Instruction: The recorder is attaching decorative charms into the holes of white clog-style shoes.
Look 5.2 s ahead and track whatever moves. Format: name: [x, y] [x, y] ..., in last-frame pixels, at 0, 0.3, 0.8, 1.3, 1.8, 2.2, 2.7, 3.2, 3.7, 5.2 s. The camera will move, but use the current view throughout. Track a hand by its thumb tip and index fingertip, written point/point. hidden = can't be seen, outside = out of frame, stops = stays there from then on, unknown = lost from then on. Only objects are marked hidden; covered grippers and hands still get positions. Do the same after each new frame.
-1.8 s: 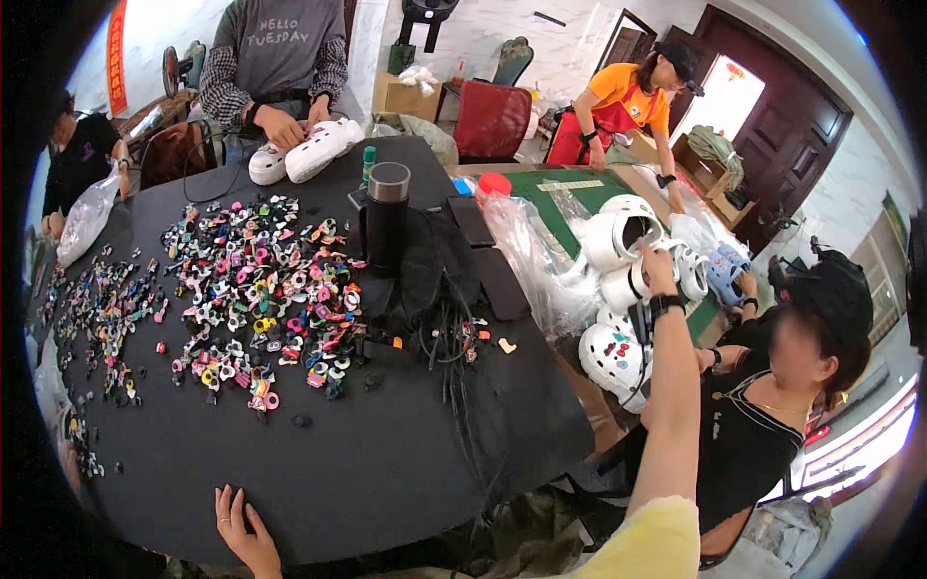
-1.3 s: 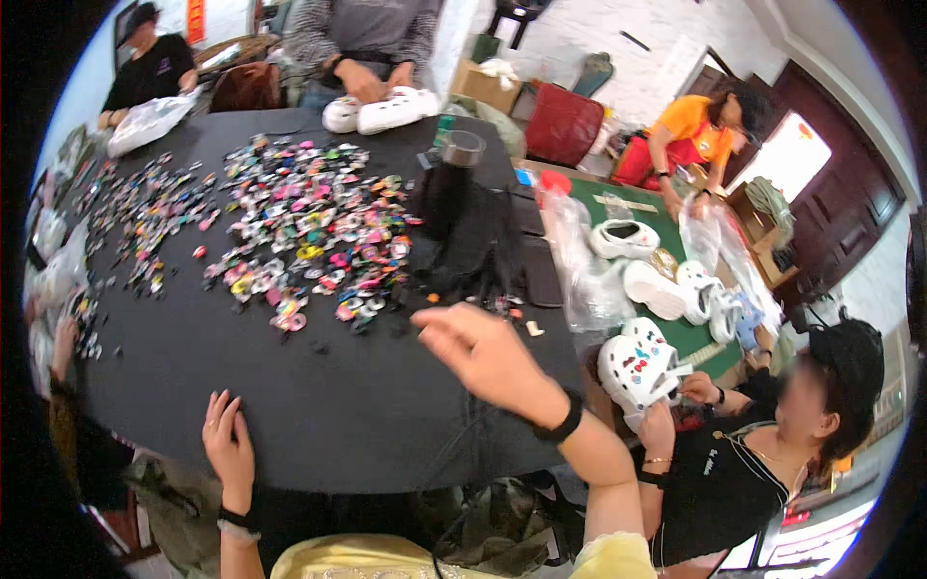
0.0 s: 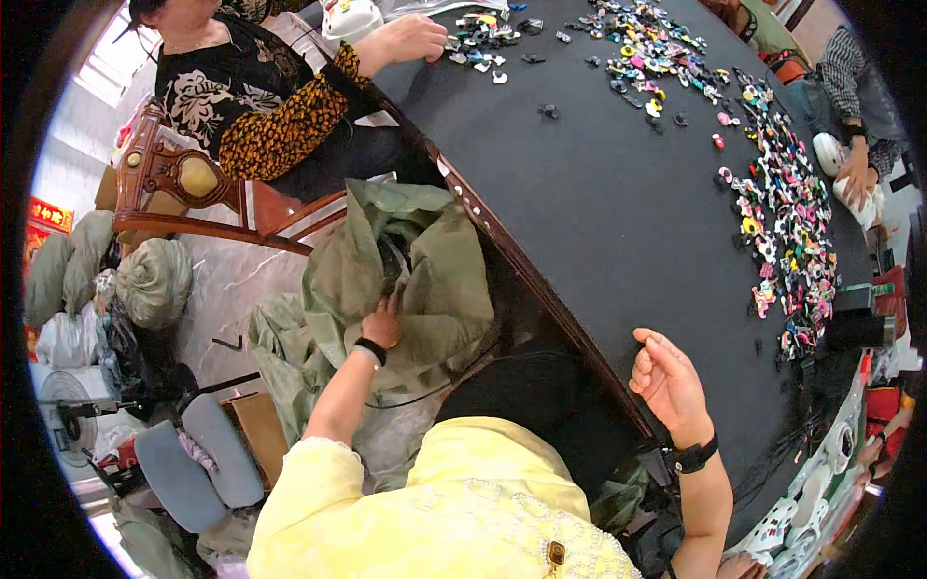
green woven sack: [394, 275] [400, 293] [410, 293] [427, 275] [488, 344] stops
clear plastic shoe bag: hidden hidden hidden hidden [439, 349] [389, 331] [786, 416] [703, 379] [711, 389] [733, 374]
white clog with pink cupcake charm: hidden hidden hidden hidden hidden [402, 346] [830, 364] [750, 338] [754, 334] [787, 369]
white clog with paw charm: hidden hidden hidden hidden hidden [354, 321] [802, 352] [682, 358] [689, 359] [735, 327]
round green charm: hidden hidden hidden hidden hidden hidden hidden [765, 285] [768, 282] [818, 325]
left hand: [402, 322]/[398, 297] [354, 369]/[328, 350] [418, 357]/[418, 349] [444, 302]/[447, 296] [490, 381]/[500, 379] [381, 327]/[397, 326] [771, 428]/[799, 447] [617, 485]/[621, 461] [635, 494]/[619, 496] [696, 354]/[695, 311]
right hand: [658, 340]/[642, 333] [658, 340]/[641, 334] [659, 340]/[642, 333] [655, 342]/[635, 338] [636, 330]/[612, 326] [650, 322]/[614, 316] [797, 414]/[772, 368] [736, 465]/[723, 448] [751, 474]/[742, 472] [768, 424]/[781, 388]

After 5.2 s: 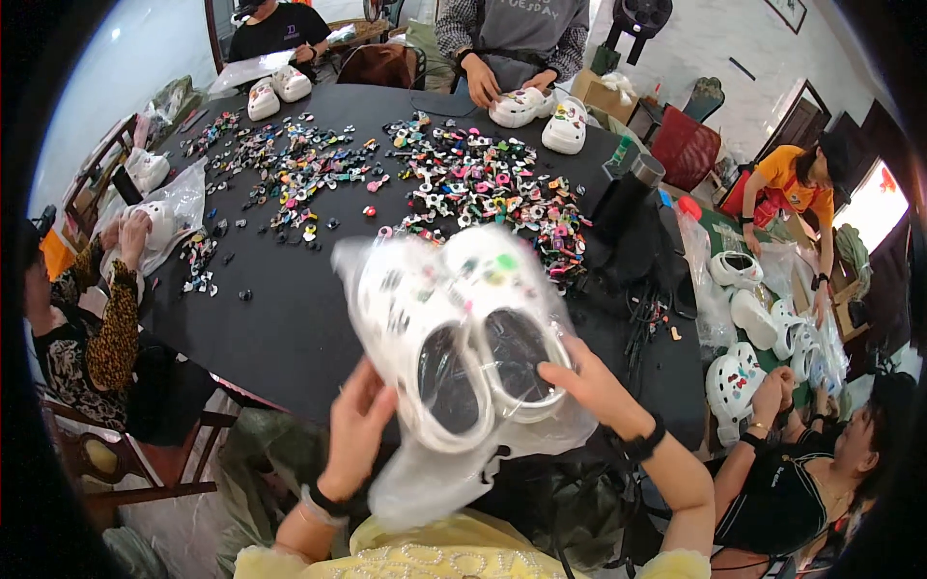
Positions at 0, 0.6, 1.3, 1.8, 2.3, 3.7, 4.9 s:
clear plastic shoe bag: [456, 369] [457, 327] [503, 370] [511, 357] [515, 356] [514, 345] [464, 379]
white clog with pink cupcake charm: [510, 318] [514, 317] [542, 318] [542, 317] [540, 318] [542, 320] [497, 368]
white clog with paw charm: [420, 340] [442, 280] [467, 331] [471, 337] [470, 337] [465, 333] [451, 462]
round green charm: [505, 262] [546, 272] [551, 268] [549, 268] [548, 266] [546, 268] [471, 361]
left hand: [390, 388]/[380, 358] [343, 352]/[350, 363] [460, 486]/[465, 492] [489, 493]/[481, 495] [472, 498]/[464, 507] [512, 443]/[514, 433] [315, 342]/[327, 361]
right hand: [542, 368]/[546, 327] [516, 467]/[501, 458] [504, 482]/[491, 491] [495, 497]/[492, 505] [518, 476]/[516, 492] [582, 435]/[570, 435] [548, 464]/[538, 450]

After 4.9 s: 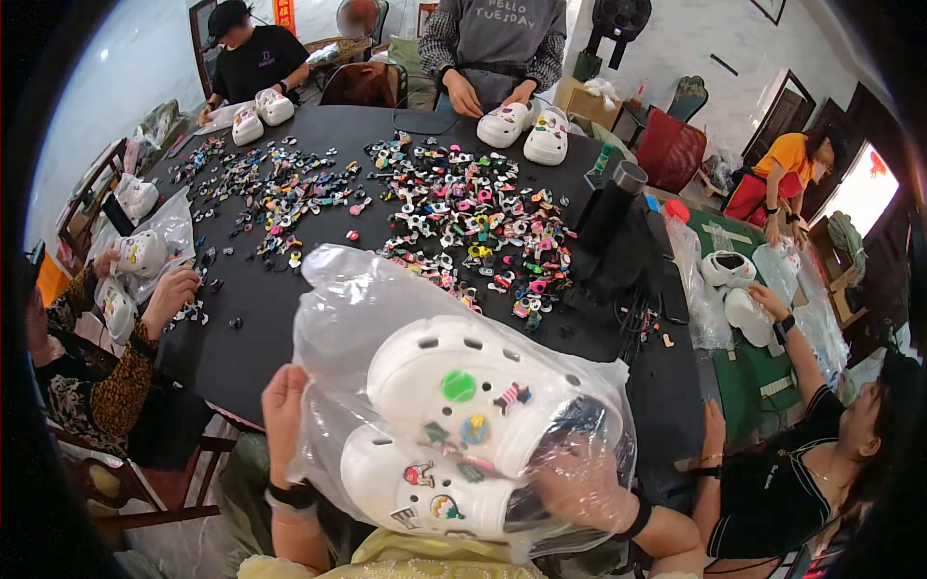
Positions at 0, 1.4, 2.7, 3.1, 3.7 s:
clear plastic shoe bag: [449, 405] [347, 403] [235, 370] [610, 274] [731, 323]
white clog with pink cupcake charm: [485, 391] [466, 345] [513, 295] [512, 302] [510, 311]
white clog with paw charm: [442, 485] [441, 439] [456, 359] [489, 376] [446, 358]
round green charm: [458, 385] [435, 336] [515, 260] stops
blue and yellow charm: [475, 430] [457, 366] [516, 271] [511, 271] [504, 271]
left hand: [304, 371]/[317, 389] [227, 345]/[226, 334] [237, 412]/[218, 390] [439, 489]/[447, 461] [488, 406]/[409, 384]
right hand: [539, 484]/[528, 471] [514, 404]/[503, 396] [516, 382]/[512, 339] [680, 326]/[666, 325] [627, 315]/[624, 291]

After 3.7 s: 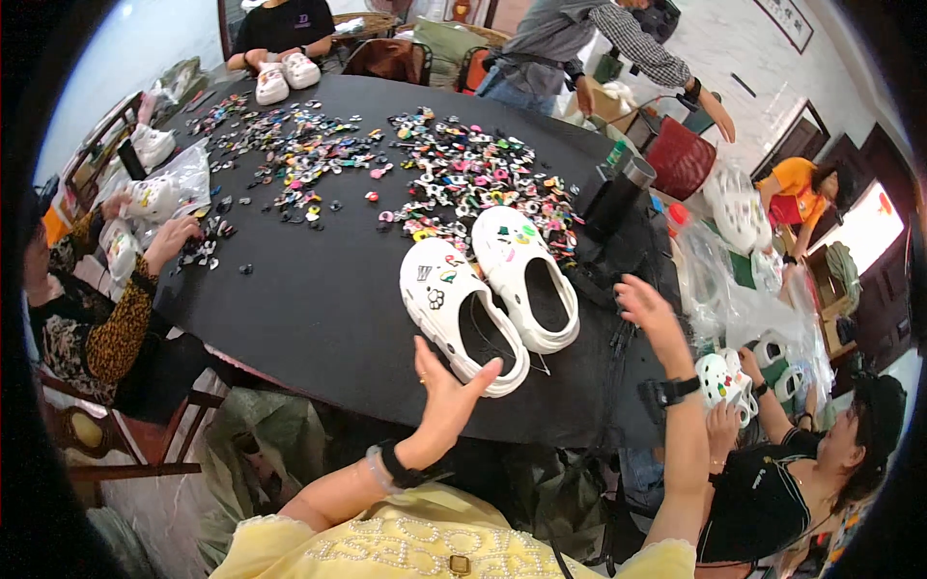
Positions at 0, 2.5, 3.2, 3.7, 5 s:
white clog with pink cupcake charm: [524, 278] [452, 349] [440, 325] [417, 332] [424, 331]
white clog with paw charm: [461, 314] [373, 270] stops
round green charm: [527, 230] [506, 324] hidden hidden hidden
blue and yellow charm: [523, 240] [482, 311] hidden hidden hidden
left hand: [496, 365]/[418, 340] [295, 376]/[316, 355] [490, 378]/[483, 352] [468, 333]/[462, 334] [487, 361]/[467, 331]
right hand: [630, 298]/[628, 277] [530, 340]/[517, 368] [497, 341]/[491, 367] [477, 327]/[479, 338] [477, 301]/[470, 321]

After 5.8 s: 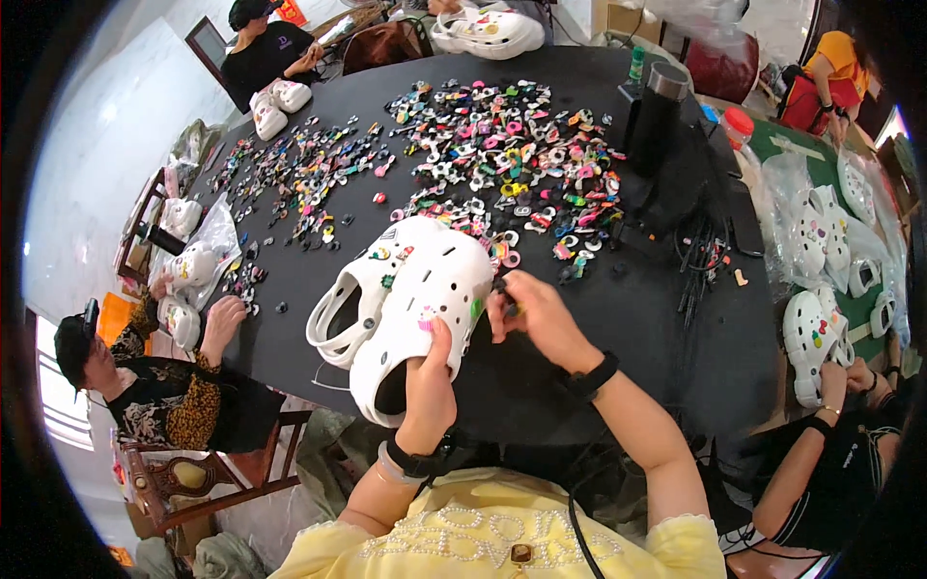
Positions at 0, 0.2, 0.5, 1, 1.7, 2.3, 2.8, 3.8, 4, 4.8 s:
white clog with pink cupcake charm: [424, 321] [426, 321] [427, 327] [427, 321] [422, 298] [472, 349] [520, 304] stops
white clog with paw charm: [365, 289] [365, 289] [365, 289] [365, 289] [365, 289] [365, 289] [389, 287] [418, 369] stops
round green charm: [477, 308] [478, 307] [479, 306] [479, 303] [479, 298] [566, 276] hidden hidden hidden hidden
blue and yellow charm: [507, 301] [534, 290] hidden hidden hidden hidden hidden hidden hidden hidden
left hand: [441, 321]/[444, 304] [452, 327]/[446, 307] [484, 357]/[471, 328] [455, 360]/[457, 339] [420, 335]/[421, 289] [459, 360]/[465, 347] [355, 256]/[385, 263] [491, 407]/[476, 363] [490, 412]/[470, 367] [489, 426]/[469, 384]
right hand: [514, 278]/[499, 297] [542, 260]/[513, 273] [474, 312]/[493, 320] [479, 305]/[486, 321] [497, 290]/[478, 305] [575, 237]/[560, 253] [563, 239]/[552, 263] [484, 344]/[476, 331] [491, 343]/[483, 341] [485, 345]/[499, 322]

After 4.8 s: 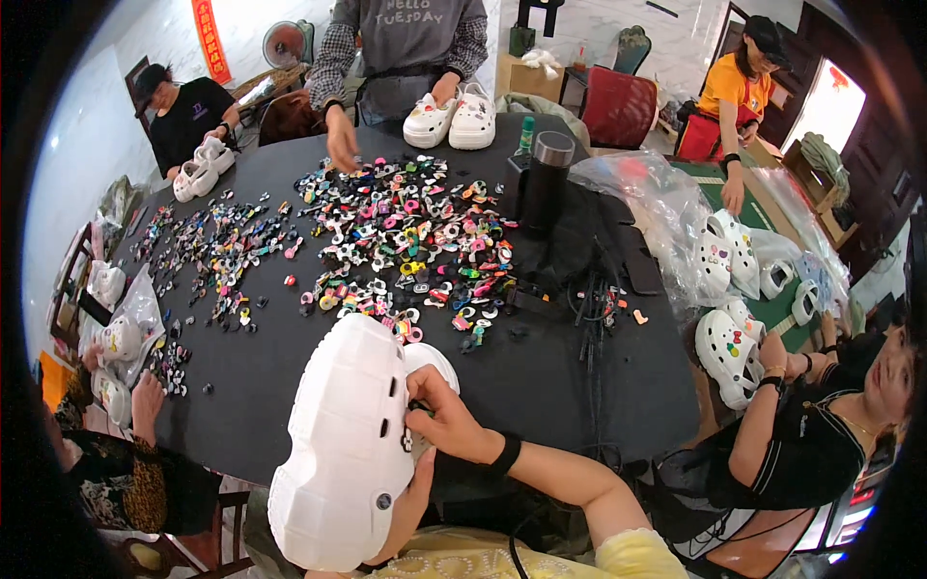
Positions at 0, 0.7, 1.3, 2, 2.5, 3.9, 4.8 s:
white clog with paw charm: [345, 441] [387, 414] [383, 407] [381, 409] [386, 397] [251, 419] [269, 416]
left hand: [416, 488]/[389, 453] [479, 469]/[472, 434] [456, 458]/[448, 426] [401, 475]/[387, 450] [403, 462]/[391, 440] [333, 433]/[325, 408] [318, 433]/[320, 412]
right hand: [397, 416]/[407, 395] [376, 405]/[392, 396] [381, 393]/[387, 396] [400, 390]/[401, 381] [394, 408]/[405, 393] [318, 410]/[362, 400] [337, 414]/[355, 399]

